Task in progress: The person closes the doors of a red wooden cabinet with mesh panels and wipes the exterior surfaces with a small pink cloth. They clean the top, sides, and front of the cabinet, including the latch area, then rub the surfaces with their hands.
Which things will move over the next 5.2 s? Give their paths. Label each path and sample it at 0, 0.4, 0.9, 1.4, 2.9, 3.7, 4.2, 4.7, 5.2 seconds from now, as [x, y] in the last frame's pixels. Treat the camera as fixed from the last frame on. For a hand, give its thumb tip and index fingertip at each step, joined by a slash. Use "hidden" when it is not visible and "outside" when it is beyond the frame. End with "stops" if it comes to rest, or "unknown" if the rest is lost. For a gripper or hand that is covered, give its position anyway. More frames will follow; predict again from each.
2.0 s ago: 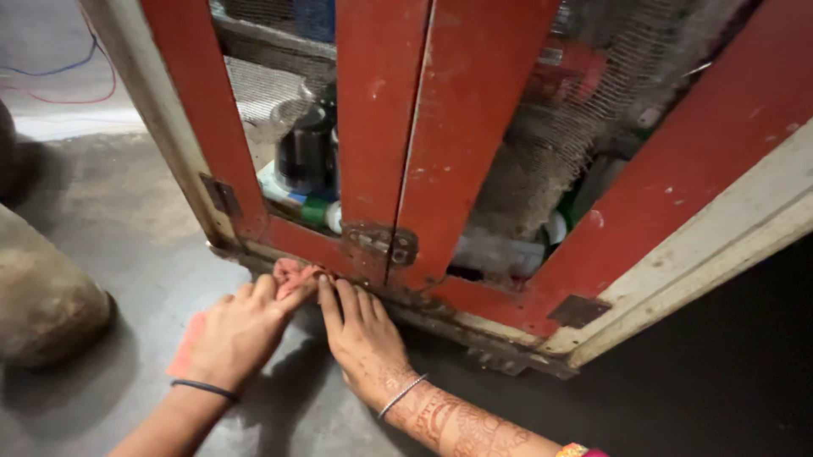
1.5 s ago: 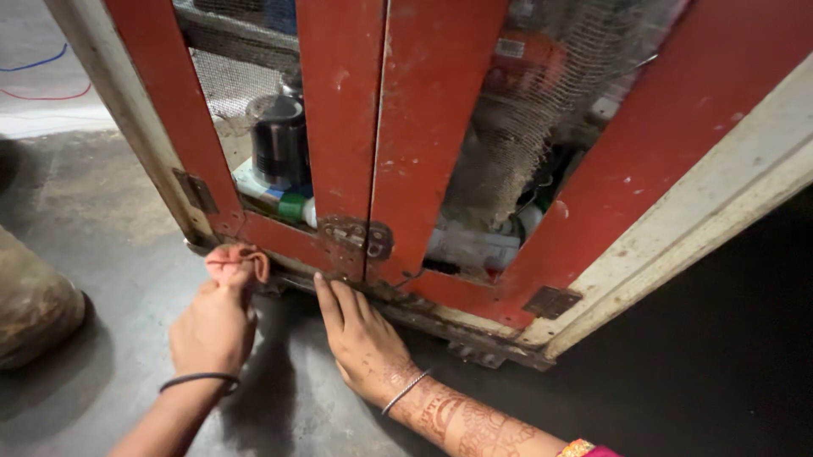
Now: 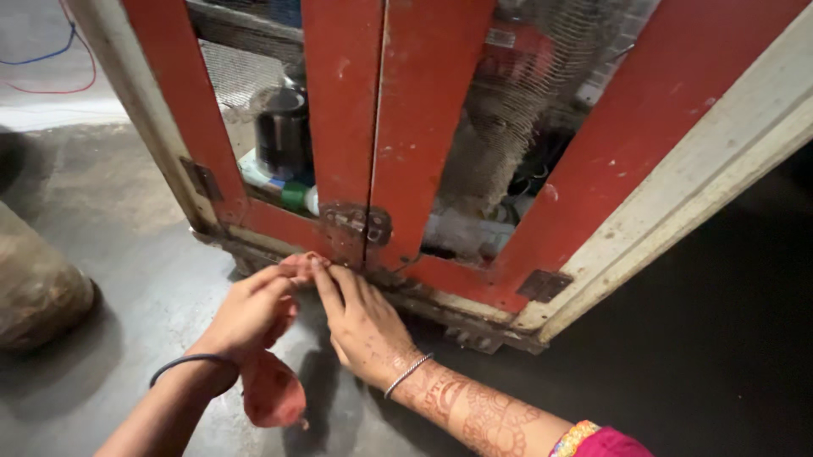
small pink cloth: [273, 349] [210, 243] [235, 261] [233, 265] [230, 272] [280, 272] [298, 285] [312, 381] [248, 257]
left hand: [290, 283]/[304, 285] [209, 251]/[205, 237] [240, 282]/[247, 263] [226, 286]/[246, 267] [231, 290]/[239, 260] [266, 289]/[261, 286] [310, 305]/[316, 280] [320, 297]/[338, 288] [249, 255]/[250, 246]
right hand: [340, 330]/[321, 262] [293, 325]/[279, 257] [287, 325]/[275, 259] [283, 323]/[272, 261] [311, 330]/[292, 279] [364, 336]/[349, 287] [368, 338]/[350, 287] [349, 313]/[351, 282] [337, 304]/[334, 273]

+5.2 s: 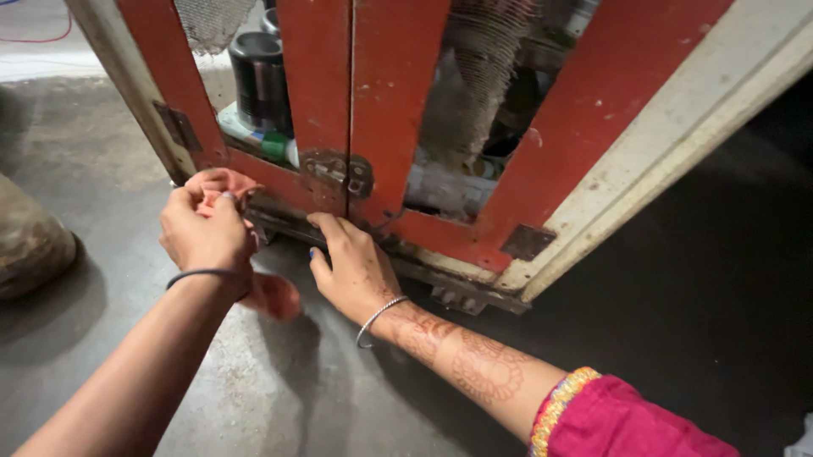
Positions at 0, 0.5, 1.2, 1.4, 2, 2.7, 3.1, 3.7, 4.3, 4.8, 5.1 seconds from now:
small pink cloth: [226, 201] [236, 207] outside hidden hidden hidden hidden hidden hidden hidden hidden
left hand: [227, 198]/[228, 189] [258, 238]/[253, 219] outside unknown
right hand: [315, 250]/[313, 218] [269, 252]/[249, 198] unknown

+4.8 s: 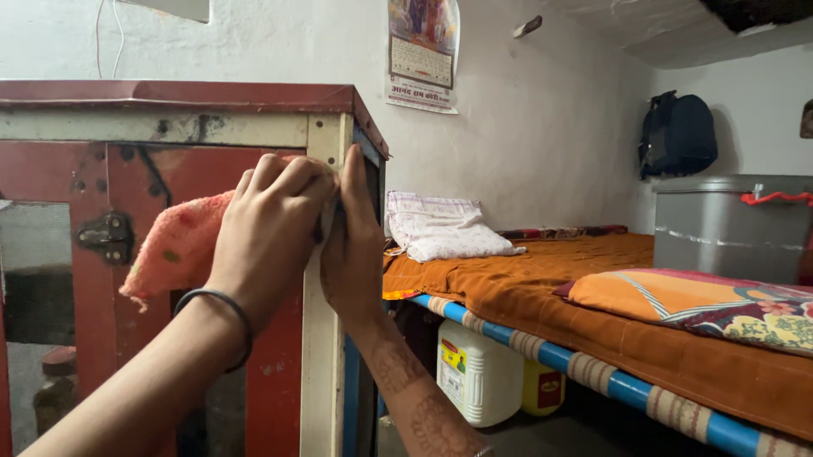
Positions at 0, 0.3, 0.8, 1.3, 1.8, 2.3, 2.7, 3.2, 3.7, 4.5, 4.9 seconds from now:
small pink cloth: [184, 241] [185, 306] [186, 394] [190, 373] outside [181, 426] outside outside outside outside outside
left hand: [315, 219]/[329, 187] [314, 281]/[328, 226] [299, 361]/[315, 317] [297, 316]/[320, 268] outside [301, 361]/[320, 325] [297, 444]/[316, 397] outside outside outside outside
right hand: [345, 205]/[357, 148] [342, 234]/[353, 172] [336, 298]/[352, 231] [339, 320]/[353, 263] [343, 395]/[350, 331] outside/[348, 408] outside/[342, 427] outside outside outside outside

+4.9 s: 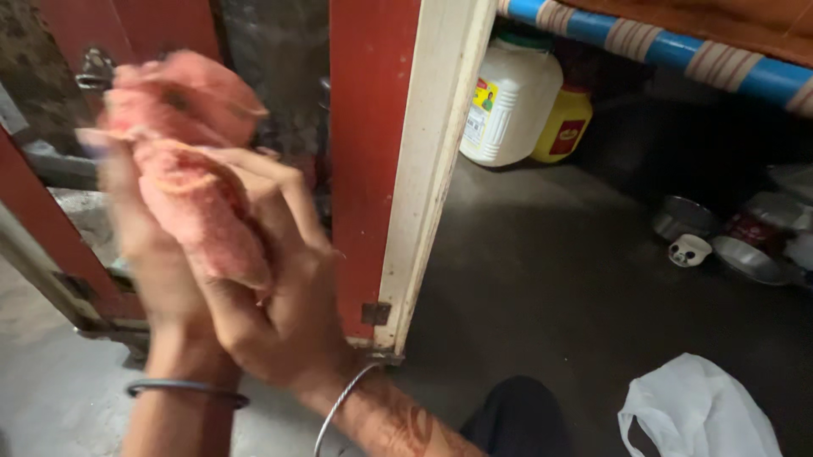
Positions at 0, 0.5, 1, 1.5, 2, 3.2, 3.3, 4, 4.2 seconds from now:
small pink cloth: [191, 159] outside [176, 206] [102, 164] [67, 132] [65, 179] [67, 176] [68, 160] [51, 163]
left hand: [113, 147]/[192, 138] [47, 158]/[1, 66] [237, 259]/[190, 219] [108, 197]/[103, 188] outside/[26, 94] [45, 103]/[30, 76] [60, 104]/[35, 74] [54, 107]/[45, 83] [53, 96]/[42, 79]
right hand: [202, 241]/[224, 180] [243, 239]/[197, 114] [248, 190]/[208, 109] [159, 196]/[103, 106] [79, 104]/[67, 89] [85, 117]/[41, 77] [87, 115]/[47, 74] [93, 111]/[81, 80] [87, 105]/[78, 86]

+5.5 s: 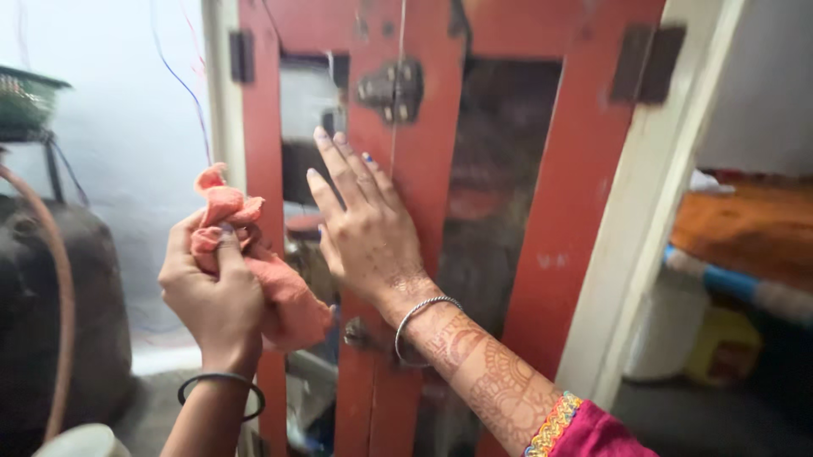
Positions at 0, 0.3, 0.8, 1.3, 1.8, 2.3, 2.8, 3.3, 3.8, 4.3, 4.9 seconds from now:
small pink cloth: [260, 267] [224, 158] outside outside outside outside outside outside hidden hidden hidden
red wooden cabinet with mesh doors: [400, 279] [400, 279] [400, 279] [400, 279] [400, 279] [400, 279] [400, 279] [400, 279] [400, 279] [405, 258] [401, 254]
left hand: [223, 225]/[215, 207] [175, 74]/[186, 73] outside outside outside outside outside outside [666, 3]/outside outside outside
right hand: [326, 229]/[314, 171] [311, 153]/[285, 74] [310, 27]/outside outside outside outside outside outside [740, 63]/outside [726, 72]/[724, 77] [723, 54]/[705, 70]

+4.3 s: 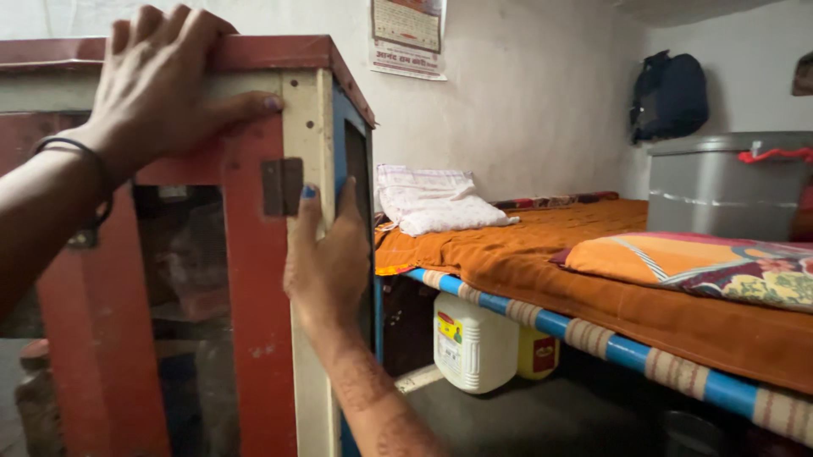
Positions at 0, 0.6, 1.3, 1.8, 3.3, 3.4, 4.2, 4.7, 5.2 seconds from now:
red wooden cabinet with mesh doors: [133, 368] [130, 364] [158, 328] [165, 327] [163, 376] [166, 376] [163, 378] [163, 385] [169, 388]
left hand: [266, 107]/[213, 40] [274, 84]/[231, 52] [310, 92]/[264, 73] [301, 109]/[278, 58] outside outside outside outside outside
right hand: [310, 193]/[346, 182] [319, 175]/[345, 173] [346, 176]/[345, 196] [348, 183]/[361, 196] outside outside outside outside outside

